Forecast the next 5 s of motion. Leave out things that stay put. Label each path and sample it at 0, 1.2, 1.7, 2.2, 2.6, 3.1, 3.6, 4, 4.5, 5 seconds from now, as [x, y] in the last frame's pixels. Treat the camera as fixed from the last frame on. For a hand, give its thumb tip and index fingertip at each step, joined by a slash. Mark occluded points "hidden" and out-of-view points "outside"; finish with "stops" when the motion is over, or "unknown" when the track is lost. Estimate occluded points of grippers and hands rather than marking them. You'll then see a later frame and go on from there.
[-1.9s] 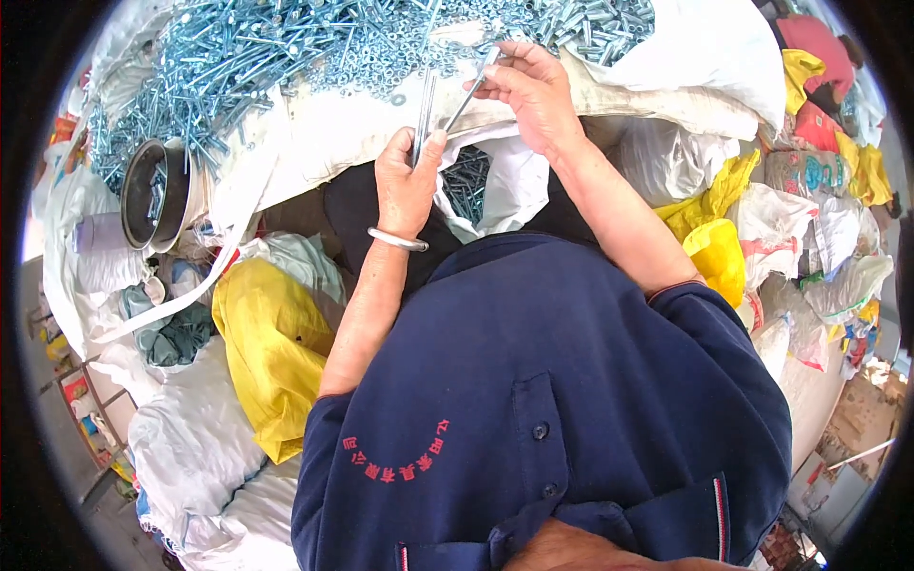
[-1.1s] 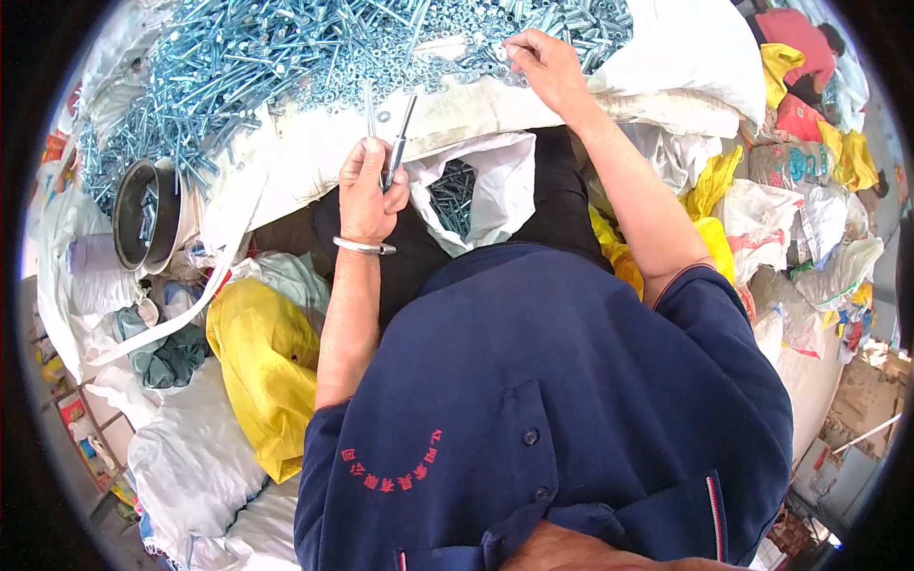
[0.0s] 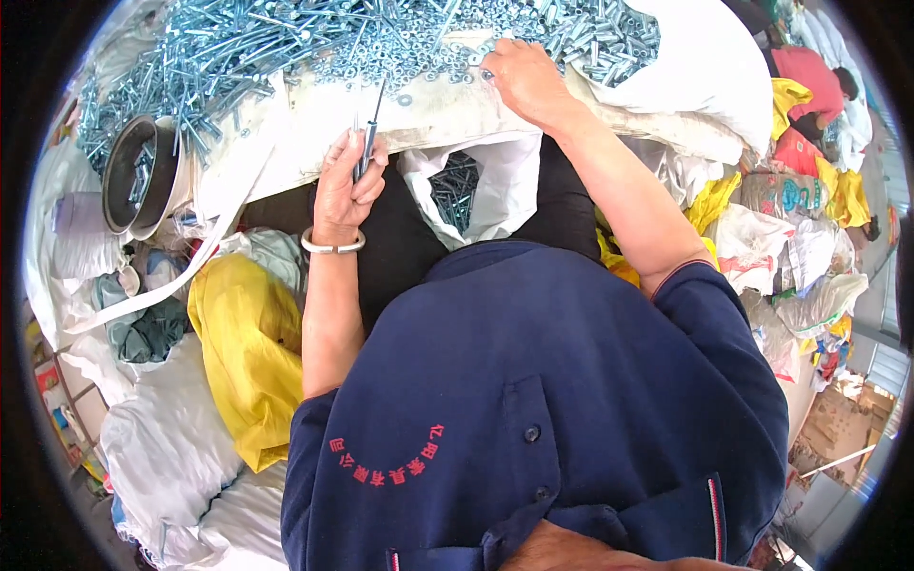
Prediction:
long steel bolt: [371, 131] [396, 132] [409, 134] [409, 134] [426, 125] [438, 119] stops
long steel bolt: [356, 121] [381, 104] [396, 107] [396, 108] [401, 113] stops
long steel bolt: [353, 121] [379, 104] [393, 108] stops
left hand: [352, 136]/[370, 145] [378, 134]/[390, 138] [391, 133]/[403, 139] [391, 134]/[404, 137] [407, 136]/[411, 141] [425, 138]/[417, 149] [417, 134]/[414, 149] [411, 129]/[414, 139] [412, 131]/[414, 139] unknown
right hand: [497, 74]/[491, 72] [474, 70]/[464, 57] [468, 76]/[467, 70] [469, 85]/[467, 77] [466, 87]/[458, 78] [471, 100]/[457, 85] [465, 91]/[450, 77] [483, 35]/[480, 27] [483, 36]/[480, 28] [474, 33]/[474, 28]

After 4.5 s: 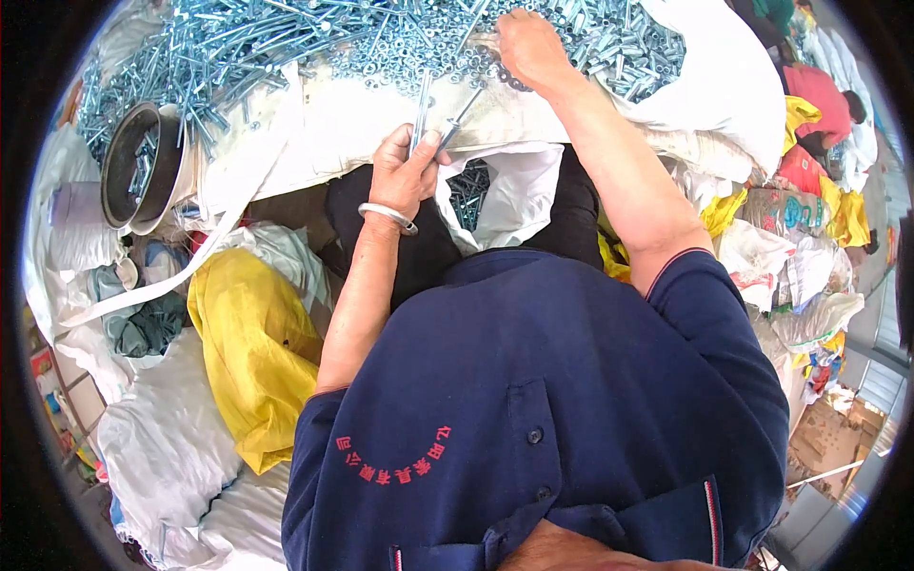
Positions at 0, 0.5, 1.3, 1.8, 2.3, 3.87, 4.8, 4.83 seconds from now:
long steel bolt: [457, 121] [458, 121] [460, 121] [461, 120] [452, 121] [485, 85] [466, 82] [467, 82]
long steel bolt: [423, 110] [424, 110] [426, 110] [425, 111] [419, 113] [378, 82] [448, 35] [449, 35]
long steel bolt: [418, 110] [420, 110] [422, 110] [421, 111] [413, 113] [370, 82] [441, 33] [442, 33]
right hand: [506, 39]/[504, 31] [497, 36]/[497, 30] [504, 38]/[501, 33] [501, 43]/[499, 33] [483, 90]/[469, 83] [484, 84]/[474, 82] [466, 74]/[472, 65] [469, 72]/[469, 63]

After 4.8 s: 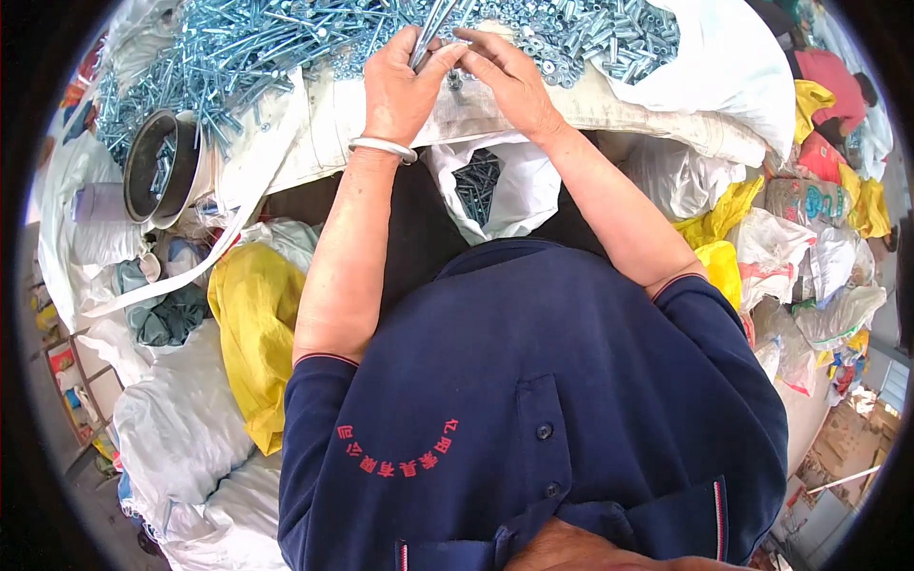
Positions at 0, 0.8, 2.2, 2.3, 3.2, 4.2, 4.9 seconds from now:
long steel bolt: [433, 31] [435, 33] [475, 97] [475, 99] [482, 128] [463, 161] [400, 140]
long steel bolt: [426, 30] [428, 31] [447, 93] [447, 96] [455, 120] [436, 117] [389, 115]
short metal sleeve: hidden hidden hidden hidden [573, 47] [460, 169] hidden
left hand: [461, 50]/[435, 58] [465, 50]/[434, 56] [455, 118]/[452, 136] [456, 120]/[451, 139] [466, 145]/[462, 160] [437, 138]/[460, 153] [389, 140]/[410, 144]
right hand: [457, 64]/[459, 56] [491, 40]/[474, 25] [575, 45]/[566, 38] [576, 44]/[568, 38] [581, 36]/[579, 35] [504, 122]/[482, 98] [499, 67]/[496, 62]

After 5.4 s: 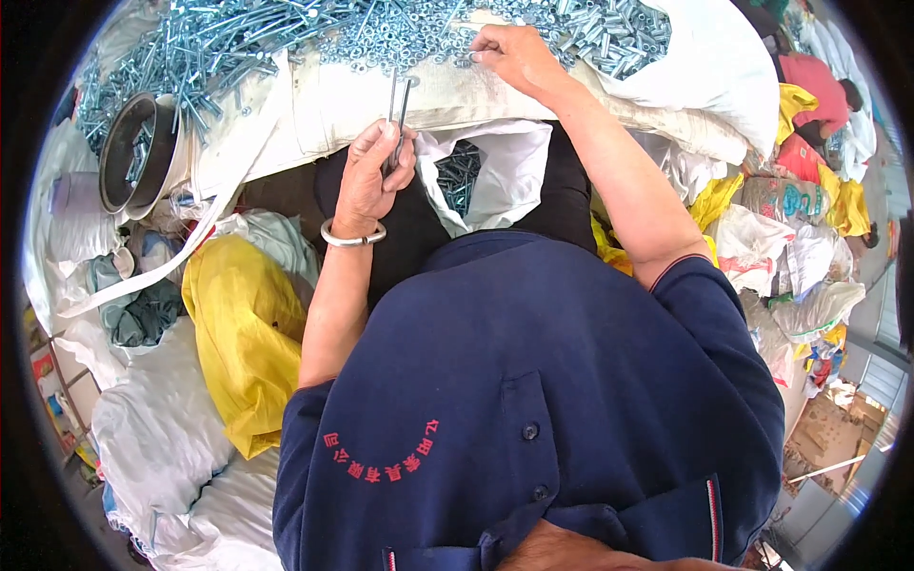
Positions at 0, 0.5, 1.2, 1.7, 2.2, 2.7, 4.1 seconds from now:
long steel bolt: [400, 126] [421, 119] [447, 112] [445, 109] [434, 108] [462, 106] [476, 133]
long steel bolt: [391, 103] [411, 101] [429, 108] [425, 103] [417, 96] [444, 102] [433, 119]
left hand: [389, 127]/[411, 133] [409, 126]/[427, 135] [440, 131]/[440, 137] [436, 125]/[432, 138] [417, 121]/[430, 119] [452, 122]/[453, 134] [447, 138]/[447, 138]
right hand: [480, 56]/[479, 51] [474, 67]/[471, 59] [472, 99]/[463, 84] [474, 94]/[463, 82] [475, 19]/[473, 11] [486, 13]/[482, 2] [478, 141]/[458, 133]

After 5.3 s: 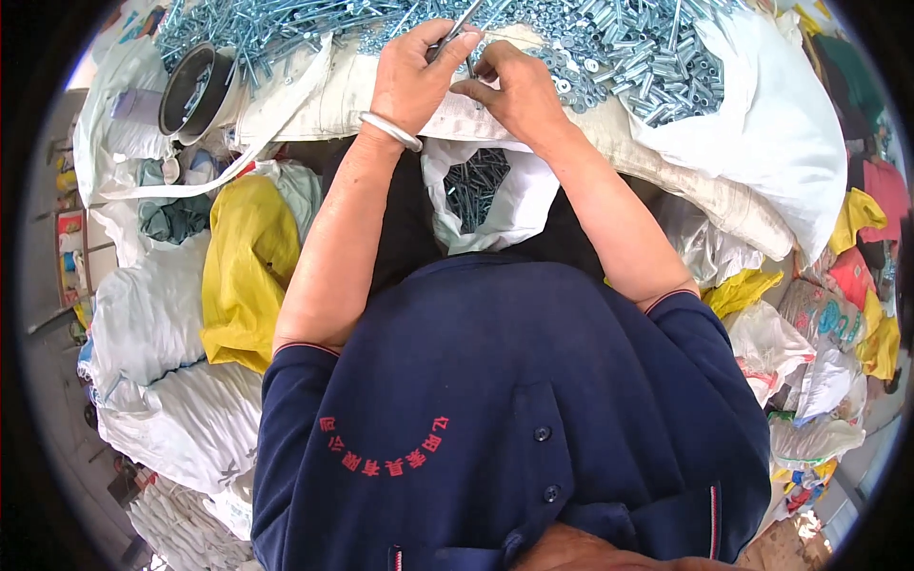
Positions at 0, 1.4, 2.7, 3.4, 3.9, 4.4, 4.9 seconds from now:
long steel bolt: [473, 67] [492, 80] [479, 184] hidden hidden hidden hidden
long steel bolt: [457, 27] [492, 39] [463, 89] [472, 114] [514, 149] [484, 155] [398, 129]
short metal sleeve: hidden hidden hidden hidden [561, 109] [492, 147] hidden
left hand: [477, 41]/[469, 39] [513, 56]/[480, 54] [482, 126]/[470, 125] [464, 142]/[480, 144] [493, 177]/[509, 182] [460, 154]/[482, 166] [390, 128]/[430, 144]
right hand: [464, 87]/[481, 72] [548, 58]/[516, 50] [474, 182]/[473, 194] [623, 90]/[615, 79] [580, 110]/[570, 90] [516, 145]/[506, 128] [522, 52]/[525, 49]

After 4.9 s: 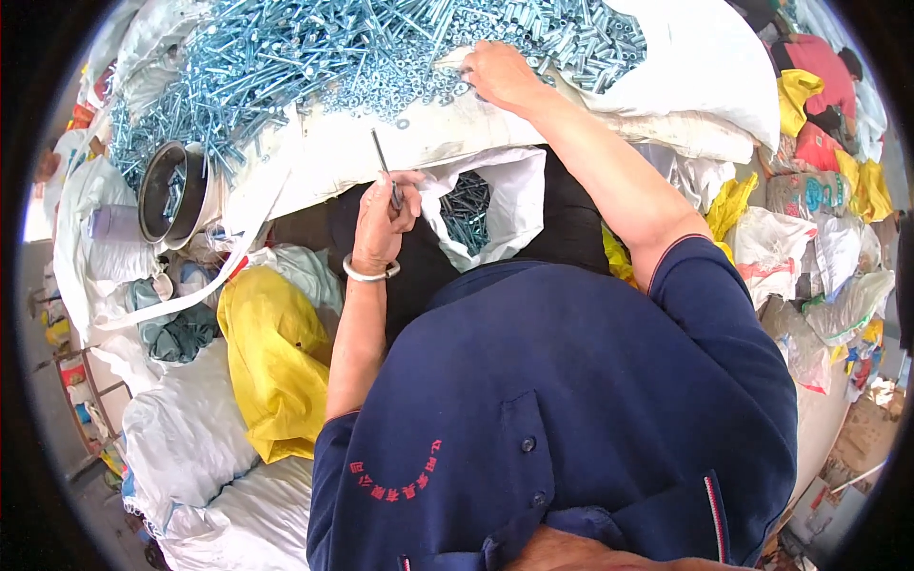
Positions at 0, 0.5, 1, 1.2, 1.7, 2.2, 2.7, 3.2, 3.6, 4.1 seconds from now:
long steel bolt: [387, 171] [382, 165] [398, 163] [407, 159] [431, 152] [434, 150] [425, 167] [435, 168] [438, 150] [439, 145]
left hand: [380, 172]/[420, 177] [377, 167]/[422, 173] [390, 168]/[429, 176] [400, 169]/[437, 178] [431, 172]/[451, 188] [434, 171]/[452, 190] [406, 163]/[444, 165] [418, 166]/[452, 174] [424, 167]/[453, 174] [426, 168]/[452, 173]
right hand: [466, 73]/[467, 69] [434, 90]/[431, 84] [431, 98]/[432, 96] [434, 98]/[431, 96] [440, 132]/[431, 123] [452, 128]/[437, 120] [458, 85]/[448, 78] [452, 53]/[450, 46] [454, 74]/[455, 63] [456, 132]/[452, 124]

